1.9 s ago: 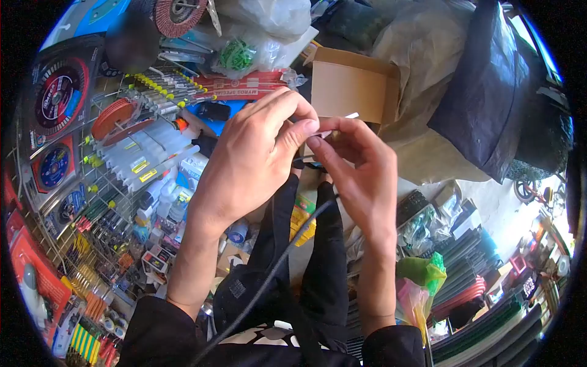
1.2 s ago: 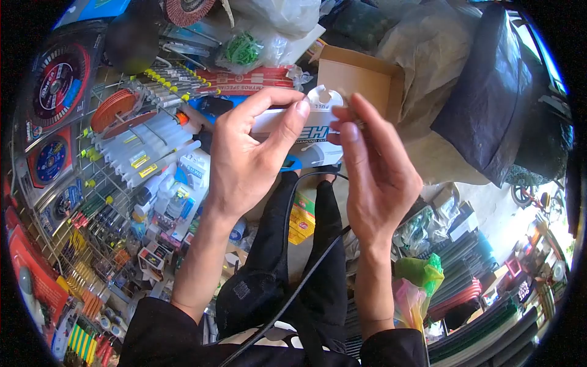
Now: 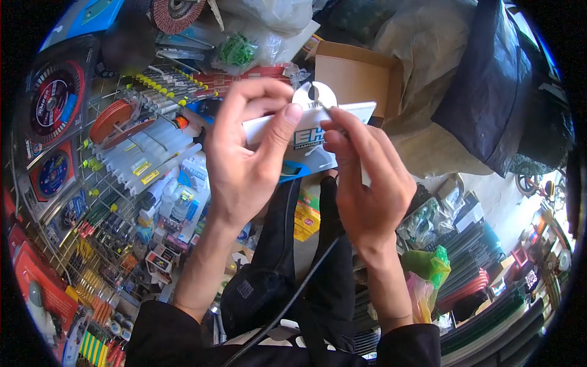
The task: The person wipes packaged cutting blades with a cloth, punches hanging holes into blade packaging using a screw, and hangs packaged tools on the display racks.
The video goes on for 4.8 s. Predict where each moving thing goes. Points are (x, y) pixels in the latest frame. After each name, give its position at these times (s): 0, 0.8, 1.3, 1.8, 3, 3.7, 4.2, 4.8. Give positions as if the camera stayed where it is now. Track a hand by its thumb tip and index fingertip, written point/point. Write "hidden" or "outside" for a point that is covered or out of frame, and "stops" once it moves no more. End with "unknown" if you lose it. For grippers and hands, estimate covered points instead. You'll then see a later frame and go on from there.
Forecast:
white and blue EHWA blade package: (310, 138) (325, 138) (335, 129) (322, 137) (295, 128) (316, 98) (322, 99) (308, 97)
metal screw: (327, 113) (324, 121) (331, 127) (322, 137) (292, 123) (280, 116) (272, 111) (271, 122)
left hand: (295, 109)/(287, 95) (306, 112)/(300, 107) (317, 121)/(314, 113) (302, 129)/(309, 122) (276, 116)/(269, 115) (264, 112)/(258, 106) (263, 121)/(259, 114) (261, 105)/(259, 102)
right hand: (330, 139)/(335, 111) (330, 152)/(340, 129) (339, 154)/(339, 155) (335, 151)/(329, 160) (306, 134)/(296, 162) (287, 109)/(290, 132) (283, 115)/(286, 142) (285, 113)/(288, 120)

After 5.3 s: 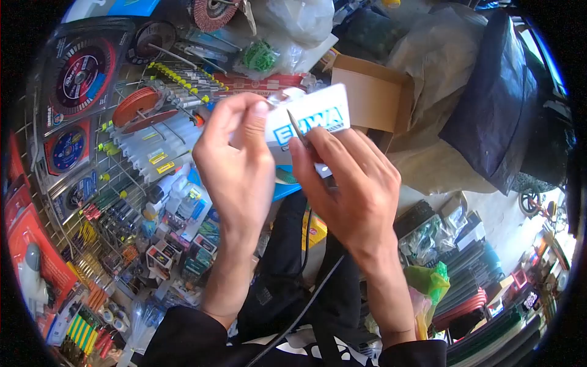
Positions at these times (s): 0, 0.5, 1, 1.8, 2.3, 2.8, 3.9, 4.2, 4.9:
white and blue EHWA blade package: (295, 138) (272, 144) (181, 183) hidden hidden hidden hidden hidden hidden
left hand: (261, 101)/(262, 103) (222, 120)/(236, 120) (139, 180)/(152, 169) unknown
right hand: (302, 153)/(314, 141) (340, 116)/(366, 147) (171, 159)/(178, 132) unknown

